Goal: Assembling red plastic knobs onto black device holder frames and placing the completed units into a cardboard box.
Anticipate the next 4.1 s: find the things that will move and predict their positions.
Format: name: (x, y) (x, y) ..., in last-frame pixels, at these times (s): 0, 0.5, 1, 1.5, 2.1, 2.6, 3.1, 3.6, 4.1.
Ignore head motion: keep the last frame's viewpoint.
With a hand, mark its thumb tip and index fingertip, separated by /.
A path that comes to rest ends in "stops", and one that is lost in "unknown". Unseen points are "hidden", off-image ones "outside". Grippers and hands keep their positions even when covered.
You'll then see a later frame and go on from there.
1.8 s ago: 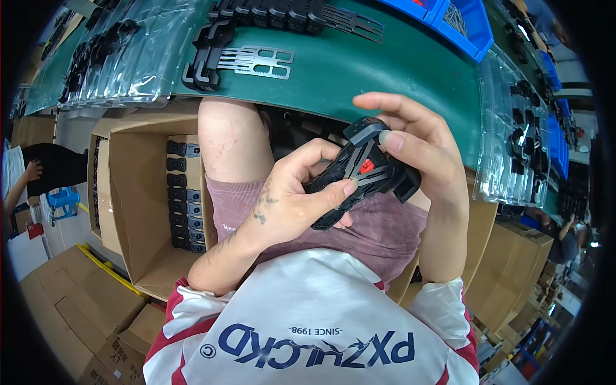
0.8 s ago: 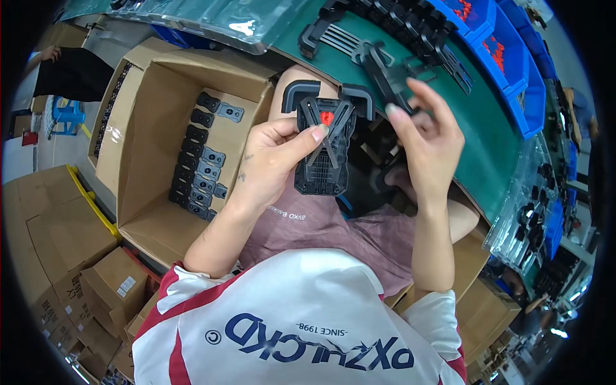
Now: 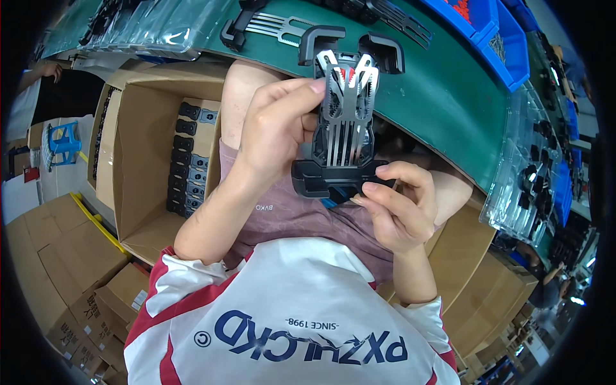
black phone holder frame: (346, 106) (348, 108) (353, 107) (335, 114) (323, 138) (324, 141) (325, 138) (347, 145) (338, 143)
slotted metal plate with black clamp: (344, 140) (346, 141) (345, 142) (456, 160) (426, 186) (423, 175) (439, 204) (442, 146) (436, 139)
left hand: (322, 85)/(340, 92) (338, 148)/(344, 105) (325, 122)/(338, 102) (328, 100)/(334, 101) (319, 129)/(320, 132) (319, 132)/(323, 132) (318, 136)/(320, 134) (337, 141)/(335, 139) (327, 139)/(334, 127)
right hand: (355, 193)/(364, 185) (363, 196)/(368, 190) (364, 199)/(360, 195) (461, 205)/(462, 181) (436, 187)/(435, 178) (436, 179)/(429, 172) (446, 218)/(454, 211) (442, 167)/(452, 140) (435, 170)/(440, 135)

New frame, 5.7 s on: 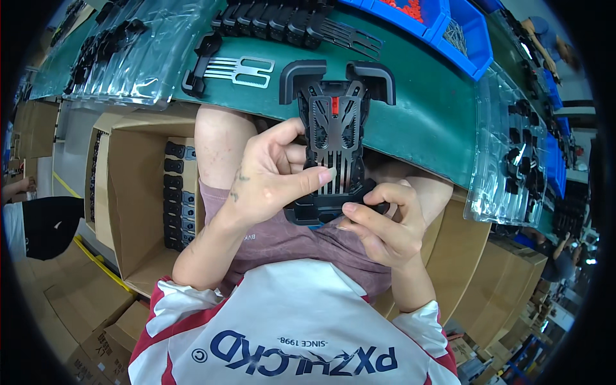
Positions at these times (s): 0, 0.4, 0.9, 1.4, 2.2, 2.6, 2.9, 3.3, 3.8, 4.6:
black phone holder frame: (334, 130) (353, 159) (281, 143) (254, 163) (272, 154) (303, 148) (325, 162) (335, 175) (340, 175) (334, 171)
slotted metal plate with black clamp: (333, 162) (348, 187) (284, 175) (259, 191) (277, 184) (301, 180) (323, 197) (332, 213) (334, 215) (328, 215)
small red gear: hidden hidden hidden hidden hidden (414, 76) (383, 144) (316, 183) (320, 192) (321, 192)
left hand: (329, 170)/(330, 132) (331, 202)/(328, 120) (268, 184)/(212, 85) (242, 204)/(198, 104) (260, 186)/(216, 103) (286, 189)/(238, 97) (303, 207)/(261, 102) (310, 216)/(276, 106) (313, 217)/(280, 107) (315, 216)/(285, 108)
right hand: (344, 222)/(351, 205) (354, 185)/(372, 114) (347, 140)/(335, 78) outside outside (413, 80)/(411, 68) (379, 158)/(386, 135) (330, 186)/(330, 178) (334, 199)/(332, 184) (325, 190)/(329, 183)

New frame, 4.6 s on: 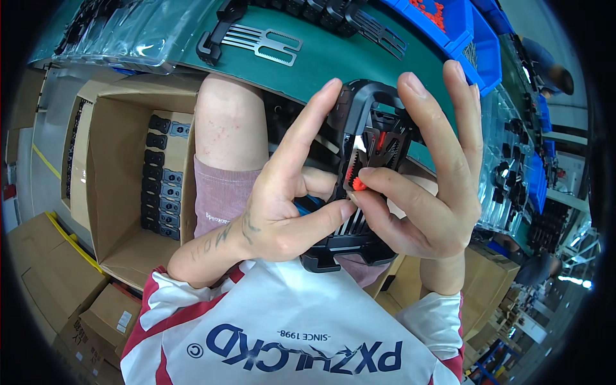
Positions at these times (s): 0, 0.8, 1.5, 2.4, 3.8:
black phone holder frame: (371, 164) (369, 164) (340, 163) (327, 152) (353, 171)
slotted metal plate with black clamp: (360, 207) (352, 211) (335, 193) (322, 185) (348, 203)
small red gear: (358, 183) (353, 181) (324, 175) (310, 165) (339, 180)
small red gear: hidden hidden hidden (434, 127) (368, 184)
left hand: (341, 207)/(326, 90) (331, 205)/(319, 100) (310, 203)/(284, 96) (304, 186)/(264, 85) (334, 207)/(307, 108)
right hand: (361, 181)/(370, 175) (352, 186)/(382, 163) (436, 58)/(435, 44) (425, 135)/(433, 116) (367, 194)/(380, 187)

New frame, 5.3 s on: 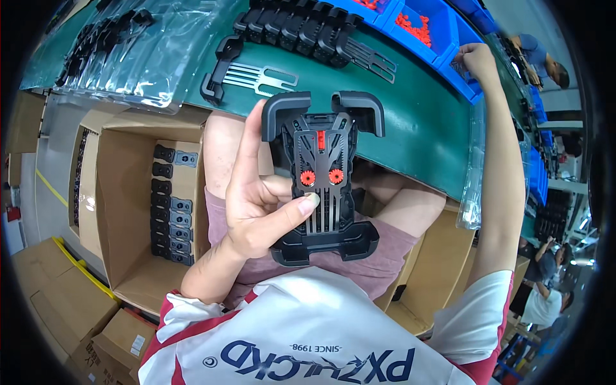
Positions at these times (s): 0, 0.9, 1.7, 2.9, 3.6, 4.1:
black phone holder frame: (321, 166) (335, 167) (349, 165) stops
slotted metal plate with black clamp: (322, 197) (338, 200) (347, 195) (351, 198) stops
small red gear: (308, 178) (322, 178) (338, 174) (337, 178) stops
small red gear: (336, 176) (351, 177) (361, 171) stops
thin metal spring: hidden (404, 146) (371, 208) (349, 209) (352, 210) (354, 205)
thin metal spring: hidden hidden hidden hidden (375, 214) (365, 202)
left hand: (304, 202)/(247, 108) (320, 201)/(265, 110) (335, 197)/(281, 108) (324, 203)/(277, 109) (334, 204)/(286, 109) (330, 197)/(295, 108)
right hand: (457, 57)/(456, 58) (416, 130)/(417, 117) (369, 213)/(384, 182) (386, 204)/(394, 171) (378, 216)/(392, 187) (368, 220)/(365, 195)

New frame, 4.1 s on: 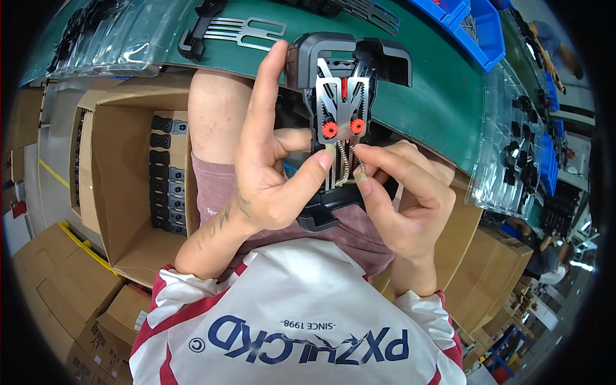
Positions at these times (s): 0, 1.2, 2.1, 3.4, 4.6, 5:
black phone holder frame: (343, 117) (407, 141) (424, 152) (328, 158) (329, 147) (333, 145)
slotted metal plate with black clamp: (340, 156) (400, 164) (420, 168) (309, 177) (330, 215) (336, 200)
small red gear: (329, 130) (403, 136) (423, 151) hidden hidden hidden
small red gear: (357, 126) (411, 136) (429, 143) hidden hidden hidden
thin metal spring: (344, 164) (393, 174) hidden hidden hidden hidden
thin metal spring: (359, 162) (397, 174) hidden hidden hidden hidden
black plastic cover plate: hidden hidden (397, 216) (399, 183) (330, 155) (335, 153)
left hand: (317, 155)/(270, 49) (402, 161)/(400, 103) (417, 178)/(417, 154) (320, 172)/(320, 150) (321, 161)/(326, 120) (327, 159)/(331, 122)
right hand: (364, 185)/(359, 153) (399, 235)/(404, 227) (395, 218)/(393, 217) (343, 177)/(425, 126) (344, 168)/(362, 180) (353, 169)/(368, 171)

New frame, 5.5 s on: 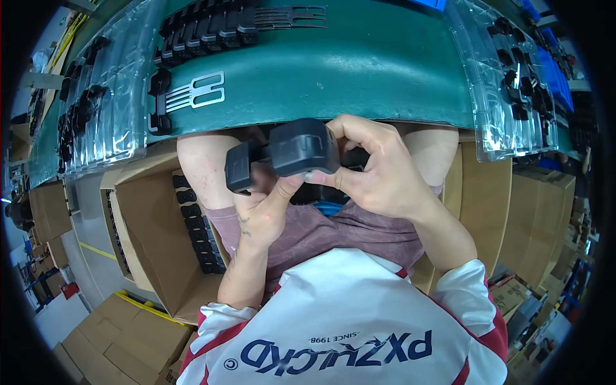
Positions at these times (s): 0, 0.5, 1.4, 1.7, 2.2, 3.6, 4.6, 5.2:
black phone holder frame: (294, 162) (283, 154) (303, 168) (318, 153) (331, 190) (197, 168) (254, 164) (256, 157)
slotted metal plate with black clamp: (322, 193) (312, 188) hidden hidden hidden (245, 235) (279, 223) (285, 213)
left hand: (297, 180)/(279, 153) (292, 167)/(272, 137) (307, 172)/(284, 151) (322, 172)/(304, 152) (336, 185)/(309, 152) (233, 153)/(178, 101) (210, 158)/(249, 150) (214, 148)/(253, 136)
right hand: (322, 171)/(330, 156) (313, 177)/(323, 159) (307, 175)/(310, 148) (325, 164)/(328, 137) (335, 201)/(342, 154) (283, 268)/(313, 126) (302, 213)/(304, 196) (298, 208)/(309, 198)

